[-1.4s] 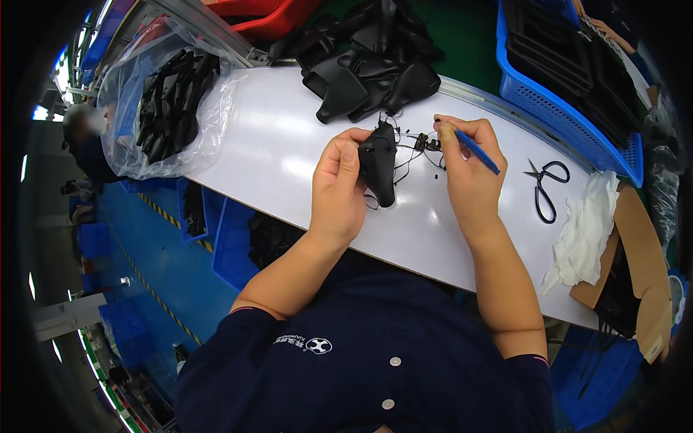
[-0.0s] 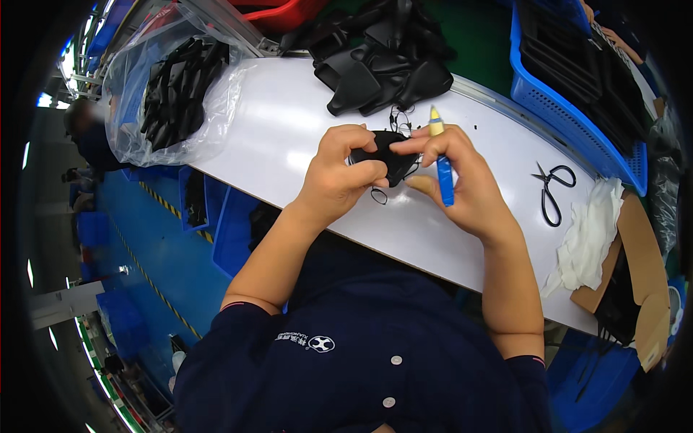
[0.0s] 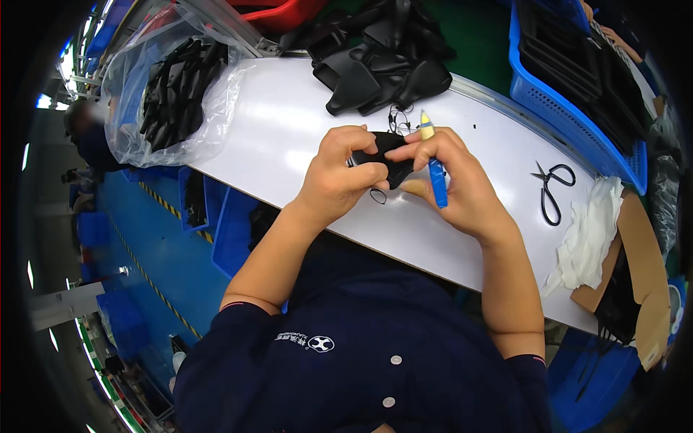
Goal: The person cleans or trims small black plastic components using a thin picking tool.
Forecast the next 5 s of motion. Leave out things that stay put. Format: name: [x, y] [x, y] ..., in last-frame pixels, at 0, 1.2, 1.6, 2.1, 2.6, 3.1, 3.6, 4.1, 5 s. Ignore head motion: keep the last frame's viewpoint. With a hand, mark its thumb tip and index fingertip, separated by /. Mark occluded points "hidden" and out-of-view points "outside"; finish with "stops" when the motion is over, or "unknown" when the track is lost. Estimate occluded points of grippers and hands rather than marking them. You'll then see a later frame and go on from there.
blue-handled picking knife: [434, 168] [437, 154] [446, 145] [448, 152] [450, 149] [455, 146] [462, 143] [437, 174] [425, 184]
black tapered plastic shell: [386, 157] [376, 158] [387, 168] [387, 171] [393, 155] [395, 153] [395, 151] [378, 127] [376, 134]
left hand: [388, 184]/[378, 175] [354, 125]/[381, 126] [381, 145]/[386, 153] [318, 113]/[322, 98] [404, 162]/[393, 116] [353, 146]/[356, 138] [400, 156]/[399, 128] [374, 128]/[386, 126] [385, 133]/[388, 128]
right hand: [405, 186]/[423, 168] [399, 167]/[421, 149] [413, 147]/[434, 134] [410, 161]/[429, 147] [413, 154]/[432, 142] [422, 147]/[439, 139] [431, 136]/[437, 112] [407, 164]/[415, 152] [410, 161]/[415, 152]

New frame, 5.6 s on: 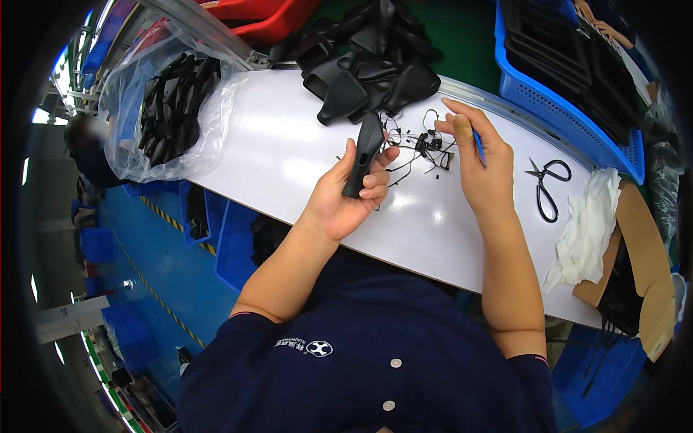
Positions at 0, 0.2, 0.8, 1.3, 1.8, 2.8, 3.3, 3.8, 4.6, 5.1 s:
blue-handled picking knife: [478, 144] [456, 151] [499, 141] [478, 158] [444, 184] [462, 191] [476, 185] [441, 205] [469, 188] [480, 160]
black tapered plastic shell: [365, 152] [381, 165] [452, 144] [432, 155] [402, 182] [419, 181] [430, 164] [412, 169] [288, 109] [341, 96]
left hand: [352, 141]/[388, 134] [375, 160]/[410, 158] [412, 261]/[434, 244] [288, 252]/[294, 230] [393, 195]/[380, 197] [394, 206]/[385, 223] [364, 209]/[367, 200] [316, 171]/[339, 180] [250, 135]/[260, 138] [155, 91]/[158, 91]
right hand: [449, 122]/[447, 123] [427, 134]/[428, 122] [475, 114]/[476, 116] [453, 127]/[457, 126] [412, 152]/[420, 149] [433, 157]/[436, 154] [451, 146]/[455, 144] [407, 170]/[426, 165] [440, 159]/[449, 156] [459, 145]/[463, 138]

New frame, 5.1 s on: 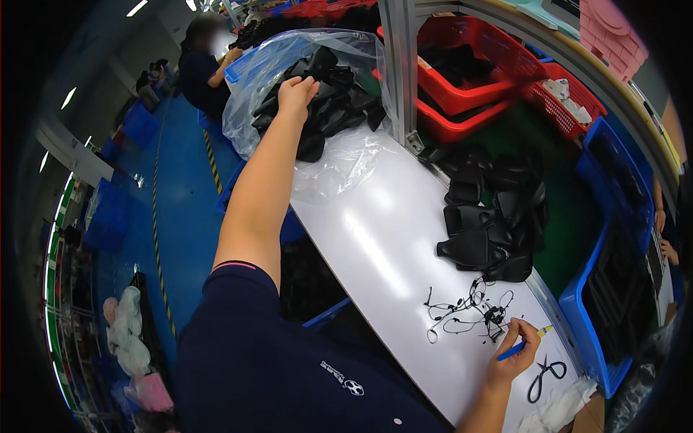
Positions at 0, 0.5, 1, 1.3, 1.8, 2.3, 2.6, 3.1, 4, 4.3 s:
blue-handled picking knife: [519, 345] [517, 343] [496, 332] [486, 323] [485, 327] [476, 332] [508, 316] [483, 318] [540, 330] [529, 330]
black tapered plastic shell: hidden hidden [404, 232] [446, 287] [447, 270] [443, 283] [437, 279] [447, 321] [503, 318] [491, 321]
left hand: [305, 78]/[306, 80] [302, 95]/[292, 87] [406, 229]/[411, 223] [452, 290]/[458, 285] [453, 295]/[456, 288] [453, 297]/[454, 291] [436, 260]/[449, 267] [447, 282]/[446, 310] [279, 357]/[299, 352] [396, 317]/[417, 263]
right hand: [512, 327]/[519, 325] [521, 324]/[532, 308] [477, 314]/[491, 305] [468, 308]/[477, 300] [468, 308]/[474, 303] [472, 306]/[481, 306] [504, 296]/[507, 293] [467, 305]/[481, 284] [534, 308]/[554, 296] [520, 309]/[544, 294]

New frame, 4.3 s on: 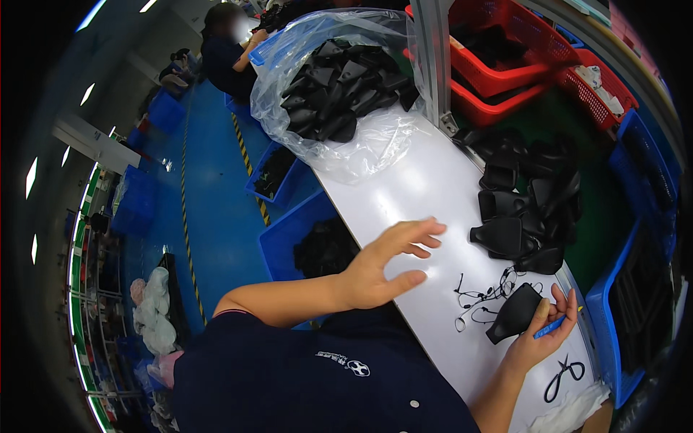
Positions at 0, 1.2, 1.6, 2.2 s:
blue-handled picking knife: [553, 325] [546, 322] [538, 317] [530, 315]
black tapered plastic shell: [516, 312] [499, 234] stops
left hand: [423, 303]/[447, 248] [313, 84]/[315, 82] [427, 193]/[449, 192] [485, 254]/[510, 222]
right hand: [547, 302]/[571, 289] [537, 303]/[554, 294] [533, 294]/[542, 290] [524, 292]/[529, 289]

